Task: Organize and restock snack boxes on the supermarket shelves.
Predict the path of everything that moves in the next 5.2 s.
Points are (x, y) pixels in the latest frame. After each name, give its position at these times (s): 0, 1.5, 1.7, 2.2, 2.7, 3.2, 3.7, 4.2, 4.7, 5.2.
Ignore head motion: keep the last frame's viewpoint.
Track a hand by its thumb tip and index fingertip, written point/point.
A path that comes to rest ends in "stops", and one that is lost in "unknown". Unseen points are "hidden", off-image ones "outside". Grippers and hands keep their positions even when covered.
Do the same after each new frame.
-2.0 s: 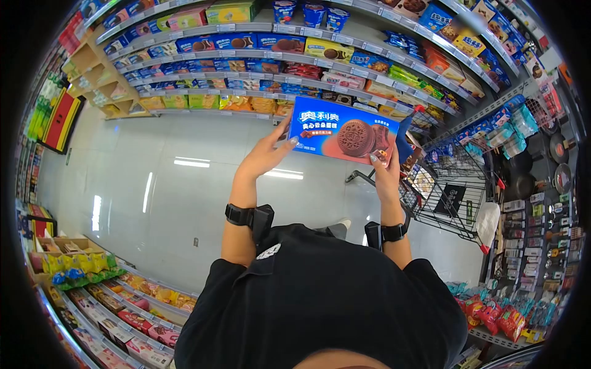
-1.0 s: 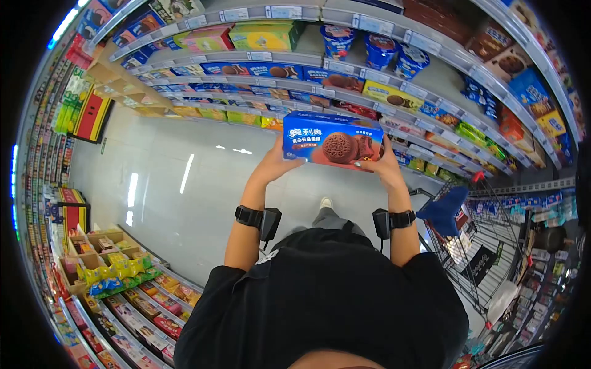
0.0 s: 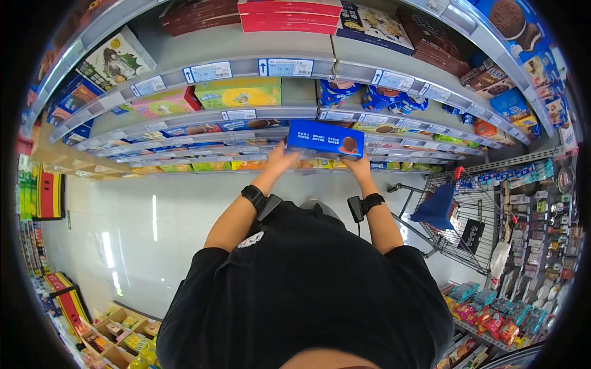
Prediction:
blue Oreo chocolate cake box: (326, 140) (325, 130) (319, 130) (323, 130) (327, 148) (295, 199) (255, 246) (259, 244) (269, 247) (272, 250)
blue Oreo chocolate cake box: (321, 122) (321, 122) (321, 122) (321, 122) (321, 122) (321, 122) (318, 117) (302, 127) (315, 119) (319, 114)
left hand: (299, 153)/(292, 136) (304, 139)/(286, 122) (300, 137)/(283, 120) (307, 139)/(289, 119) (312, 162)/(293, 136) (288, 213)/(270, 188) (257, 258)/(236, 244) (263, 255)/(242, 243) (273, 259)/(253, 248) (275, 262)/(255, 252)
right hand: (340, 159)/(357, 139) (344, 141)/(353, 129) (338, 139)/(350, 126) (342, 139)/(353, 126) (353, 148)/(356, 137) (327, 165)/(328, 161) (300, 120)/(308, 117) (298, 134)/(300, 117) (298, 118)/(305, 96) (302, 114)/(312, 91)

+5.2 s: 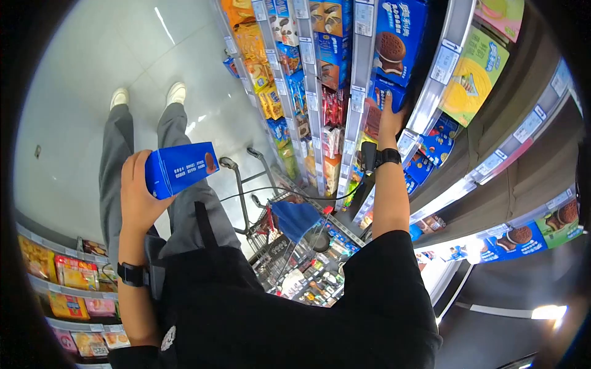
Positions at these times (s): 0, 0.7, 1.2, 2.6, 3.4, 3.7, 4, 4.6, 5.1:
blue Oreo chocolate cake box: (183, 169) (214, 164) (216, 164) (256, 284) (201, 331) (239, 334) (392, 260) (472, 137) (480, 122)
blue Oreo chocolate cake box: (383, 106) (386, 104) (382, 103) (387, 126) (387, 126) (387, 126) (387, 126) hidden hidden
left hand: (167, 192)/(148, 150) (202, 183)/(183, 159) (203, 185)/(184, 160) (249, 312)/(263, 310) (198, 368)/outside outside (422, 350)/(495, 291) (529, 164)/(520, 115) (525, 139)/(525, 99)
right hand: (389, 94)/(410, 99) (388, 93)/(406, 100) (388, 94)/(409, 101) outside outside outside (413, 305)/(438, 279) (464, 189)/(462, 177) (474, 191)/(467, 163)

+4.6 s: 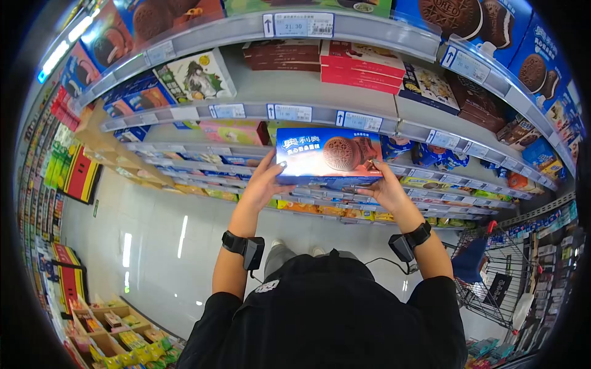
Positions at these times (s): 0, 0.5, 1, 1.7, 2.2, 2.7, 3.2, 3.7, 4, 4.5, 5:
blue Oreo chocolate cake box: (329, 157) (320, 147) (332, 156) (360, 89) (355, 75) stops
left hand: (280, 165)/(279, 150) (280, 158)/(274, 134) (288, 170)/(284, 147) (321, 121)/(299, 76) (320, 95)/(296, 55) (290, 162)/(288, 153) (285, 174)/(277, 161) (285, 183)/(279, 162) (288, 183)/(275, 162) (287, 175)/(281, 165) (289, 171)/(283, 164)
right hand: (378, 161)/(366, 162) (366, 159)/(368, 144) (375, 179)/(377, 160) (432, 107)/(419, 90) (401, 91)/(408, 77) (342, 189)/(338, 176) (338, 181)/(345, 167) (339, 187)/(344, 169) (337, 192)/(340, 169) (336, 184)/(345, 170) (339, 180)/(347, 169)

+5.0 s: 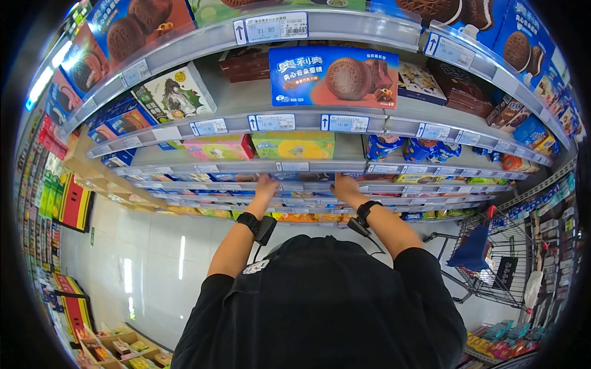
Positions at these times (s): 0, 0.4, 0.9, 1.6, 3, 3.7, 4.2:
left hand: (278, 182)/(272, 176) (275, 189)/(266, 176) (275, 196)/(268, 180) (281, 195)/(269, 181) (277, 192)/(266, 179) (280, 192)/(269, 176) (276, 186)/(268, 170)
right hand: (331, 186)/(338, 174) (332, 188)/(337, 176) (337, 195)/(341, 172) (332, 199)/(342, 173) (338, 187)/(339, 175) (336, 186)/(345, 178) (330, 185)/(339, 174)

